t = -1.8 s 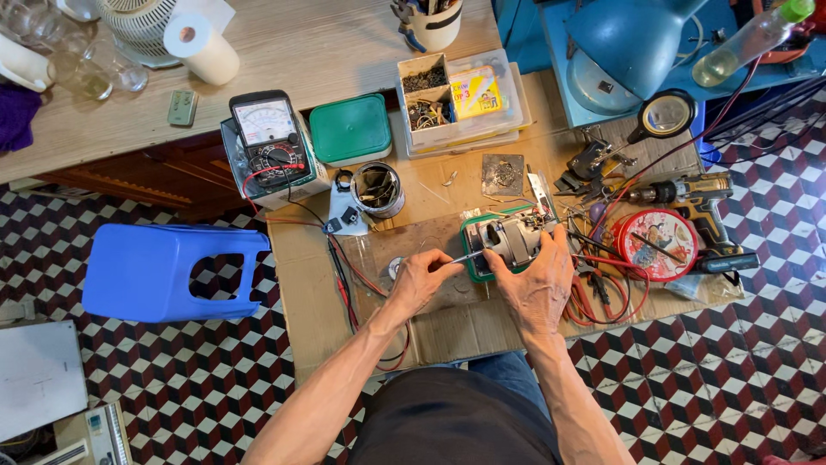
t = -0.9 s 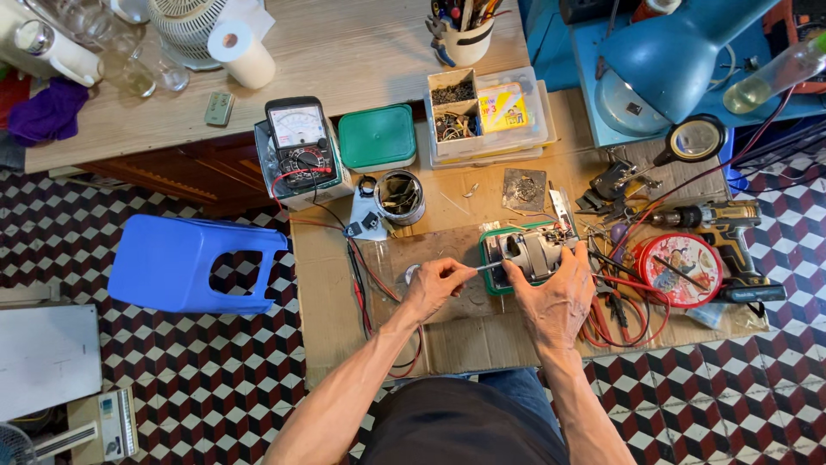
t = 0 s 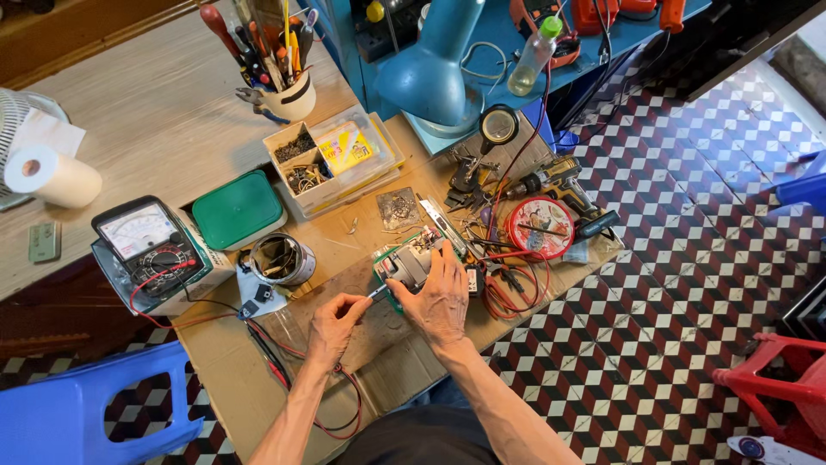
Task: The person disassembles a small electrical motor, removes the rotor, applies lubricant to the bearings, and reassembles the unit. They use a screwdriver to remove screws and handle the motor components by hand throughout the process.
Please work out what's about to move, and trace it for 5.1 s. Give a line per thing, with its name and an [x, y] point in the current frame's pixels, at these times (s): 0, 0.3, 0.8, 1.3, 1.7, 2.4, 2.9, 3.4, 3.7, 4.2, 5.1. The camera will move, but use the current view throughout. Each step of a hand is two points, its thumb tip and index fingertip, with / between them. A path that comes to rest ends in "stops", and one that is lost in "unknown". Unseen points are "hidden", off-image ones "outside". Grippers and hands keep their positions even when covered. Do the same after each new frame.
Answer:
electric motor body with shaft and copper windings: [405, 269] [409, 265] [403, 279] [403, 279] [403, 279] [403, 279] [403, 279] [403, 279] [403, 279] [403, 279] [392, 287]
motor rear cover with gearbox: [426, 253] [431, 247] [425, 265] [425, 265] [425, 265] [425, 265] [425, 265] [425, 265] [425, 265] [425, 265] [411, 271]
small white bottle with red label: hidden hidden hidden hidden [458, 28] [430, 34] [493, 191] [493, 279] [502, 287] [522, 234] [529, 229]
white bottle cap: hidden hidden hidden hidden [456, 19] [427, 28] [511, 175] [489, 271] [499, 277] [529, 226] [539, 226]
left hand: [365, 303]/[366, 304] [367, 300]/[368, 297] [346, 308]/[331, 300] [429, 292]/[379, 303] [438, 273]/[393, 285] [429, 294]/[401, 286] [521, 232]/[467, 198] [511, 279]/[482, 274] [529, 284]/[489, 272] [414, 312]/[362, 335] [417, 277]/[364, 295]
right hand: [392, 284]/[436, 249] [399, 283]/[441, 246] [457, 248]/[453, 249] [450, 254]/[440, 257] [514, 202]/[501, 201] [425, 44]/[415, 17] [512, 193]/[498, 179] [491, 259]/[479, 255] [497, 262]/[488, 257] [521, 229]/[521, 214] [421, 266]/[414, 275]

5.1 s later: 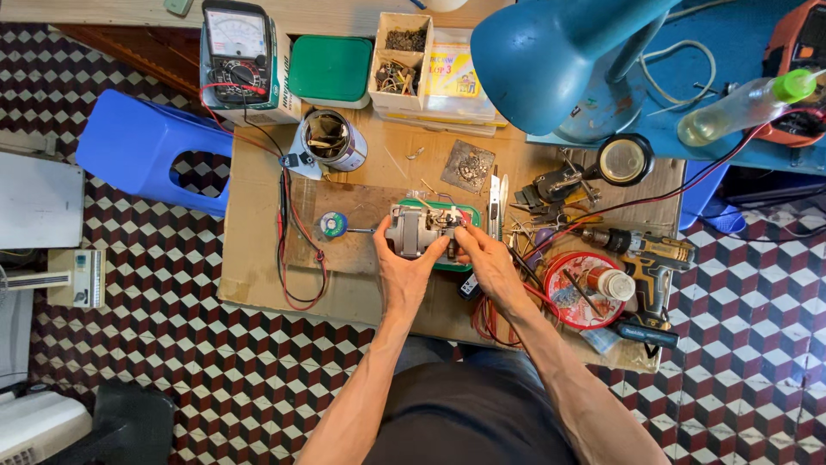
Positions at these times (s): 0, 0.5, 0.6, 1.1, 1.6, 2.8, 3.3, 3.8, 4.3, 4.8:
electric motor body with shaft and copper windings: [408, 234] [466, 203] [478, 196] [495, 201] [500, 198] [444, 226] [442, 229] [443, 234] [444, 216] [454, 216]
motor rear cover with gearbox: [443, 231] [499, 215] [512, 212] [527, 215] [522, 213] [416, 245] [412, 247] [412, 247] [472, 238] [510, 226]
left hand: [444, 241]/[391, 217] [491, 231]/[452, 180] [505, 226]/[472, 176] [522, 208]/[498, 182] [502, 206]/[496, 180] [394, 231]/[431, 222] [392, 233]/[440, 220] [393, 239]/[446, 225] [443, 247]/[436, 204] [443, 243]/[433, 203]
right hand: [460, 232]/[456, 232] [514, 234]/[533, 203] [528, 230]/[548, 202] [547, 213]/[563, 201] [524, 223]/[554, 201] [514, 234]/[531, 207] [500, 250]/[514, 222] [491, 258]/[506, 229] [470, 266]/[496, 228] [477, 243]/[511, 213]

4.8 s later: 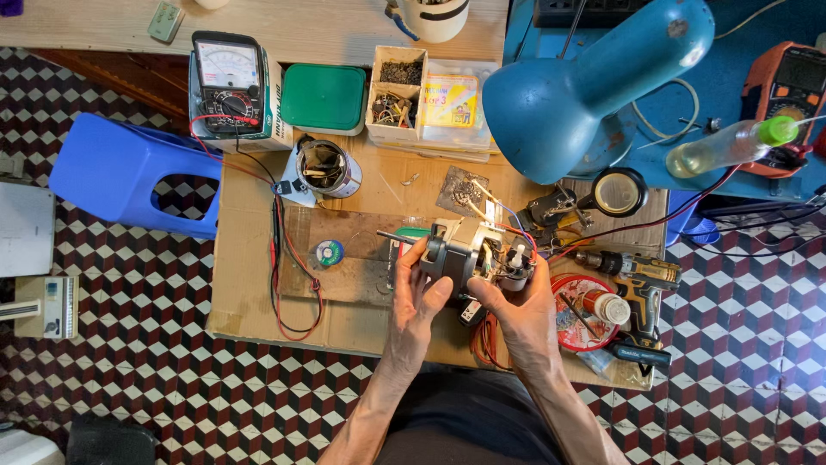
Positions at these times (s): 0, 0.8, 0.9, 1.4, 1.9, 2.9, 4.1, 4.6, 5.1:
electric motor body with shaft and copper windings: [450, 253] [442, 281] [441, 282] [443, 285] [438, 281] [416, 291] [344, 294] [352, 299] [388, 294]
motor rear cover with gearbox: [503, 258] [494, 268] [494, 268] [500, 272] [501, 264] [491, 270] [452, 277] [428, 266] [433, 267]
left hand: [444, 286]/[429, 243] [432, 280]/[439, 250] [429, 279]/[442, 255] [426, 277]/[439, 251] [439, 284]/[447, 257] [420, 297]/[417, 256] [311, 304]/[337, 275] [312, 306]/[341, 276] [363, 295]/[386, 275]
right hand: [476, 284]/[506, 248] [475, 294]/[495, 259] [476, 295]/[495, 261] [484, 294]/[502, 261] [480, 290]/[507, 258] [481, 297]/[495, 255] [464, 273]/[454, 263] [421, 289]/[435, 243] [452, 300]/[458, 263]

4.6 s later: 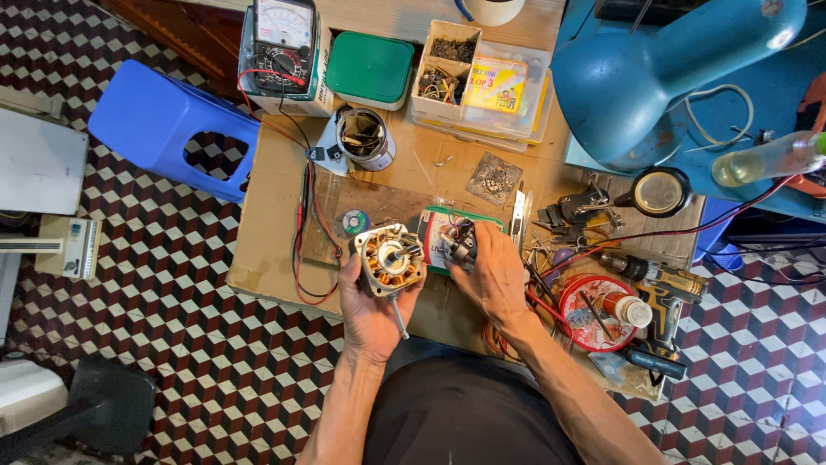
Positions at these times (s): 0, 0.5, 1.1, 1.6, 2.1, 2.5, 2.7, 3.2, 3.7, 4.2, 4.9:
electric motor body with shaft and copper windings: [390, 258] [426, 259] [458, 261] [458, 189] [458, 179] [452, 177] [447, 177] [437, 179] [432, 180] [431, 177] [425, 174]
left hand: [352, 258]/[381, 236] [403, 255]/[424, 243] [415, 241]/[465, 239] [429, 155]/[476, 174] [437, 149]/[476, 165] [430, 148]/[467, 164] [424, 148]/[464, 162] [412, 148]/[449, 164] [408, 154]/[431, 168] [401, 147]/[437, 165] [395, 145]/[448, 166]
right hand: [452, 265]/[475, 220] [490, 274]/[497, 240] [496, 274]/[507, 244] [497, 187]/[503, 173] [495, 156]/[500, 144] [486, 157]/[495, 147] [471, 166]/[483, 152] [468, 181]/[478, 165] [473, 186]/[480, 174] [465, 173]/[473, 159] [492, 158]/[496, 140]

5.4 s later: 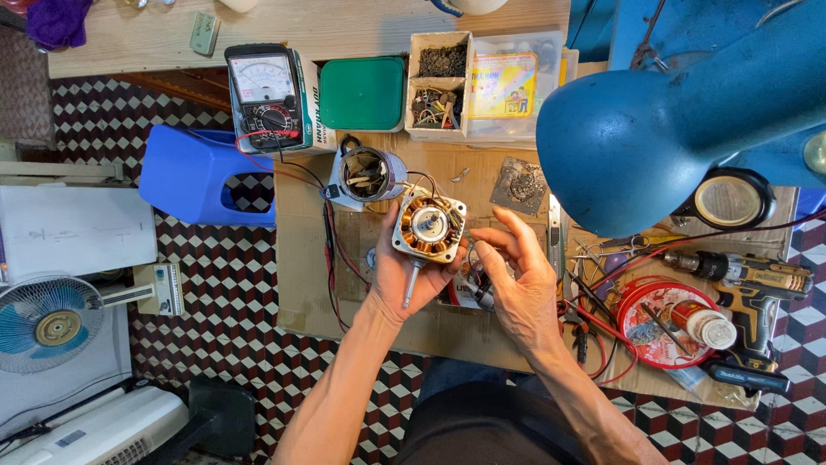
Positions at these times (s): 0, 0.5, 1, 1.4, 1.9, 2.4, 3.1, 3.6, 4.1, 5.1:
electric motor body with shaft and copper windings: [430, 225] [434, 228] [434, 230] [441, 221] [438, 219] [439, 216] [440, 218] [433, 218] [431, 233] [374, 304]
white bottle cap: [718, 332] [718, 332] [718, 332] [718, 332] [718, 332] [718, 332] [718, 332] [718, 332] [718, 339] [720, 353]
left hand: [388, 204]/[453, 210] [393, 205]/[451, 210] [391, 206]/[447, 210] [404, 193]/[454, 197] [405, 186]/[458, 191] [406, 187]/[458, 197] [407, 191]/[453, 196] [402, 190]/[454, 201] [406, 210]/[454, 210] [341, 319]/[365, 301]
right hand: [482, 250]/[498, 210] [483, 250]/[498, 211] [477, 254]/[495, 215] [484, 251]/[504, 209] [485, 250]/[504, 207] [482, 249]/[501, 206] [481, 248]/[498, 206] [476, 249]/[491, 210] [489, 277]/[505, 237] [680, 344]/[726, 330]

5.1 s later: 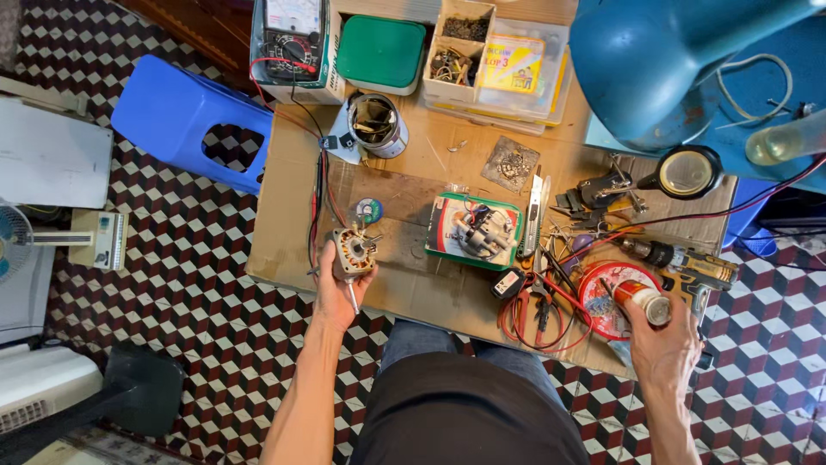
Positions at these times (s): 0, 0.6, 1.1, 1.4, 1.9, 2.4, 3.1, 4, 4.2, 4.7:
electric motor body with shaft and copper windings: [352, 252] [393, 239] [395, 237] [388, 237] [399, 241] stops
small white bottle with red label: [638, 298] [468, 316] [425, 299] [421, 292] [414, 275] [452, 283] [511, 182] [536, 166] [561, 171] [562, 173]
white bottle cap: [658, 310] [482, 332] [437, 313] [432, 304] [417, 282] [498, 272] [582, 216] [650, 288] [657, 306] [681, 299]
left hand: [327, 244]/[350, 238] [386, 235]/[389, 231] [391, 242]/[379, 234] [379, 243]/[377, 240] [410, 311]/[410, 247] [478, 312]/[481, 236] [531, 217]/[529, 166] [548, 202]/[543, 152] [553, 208]/[558, 153] [561, 207]/[561, 158]
right hand: [627, 303]/[664, 295] [462, 337]/[494, 311] [428, 322]/[453, 290] [423, 314]/[449, 282] [409, 292]/[440, 256] [525, 258]/[498, 267] [616, 206]/[574, 202] [658, 291]/[655, 286] [664, 311]/[668, 305] [630, 247]/[618, 241]

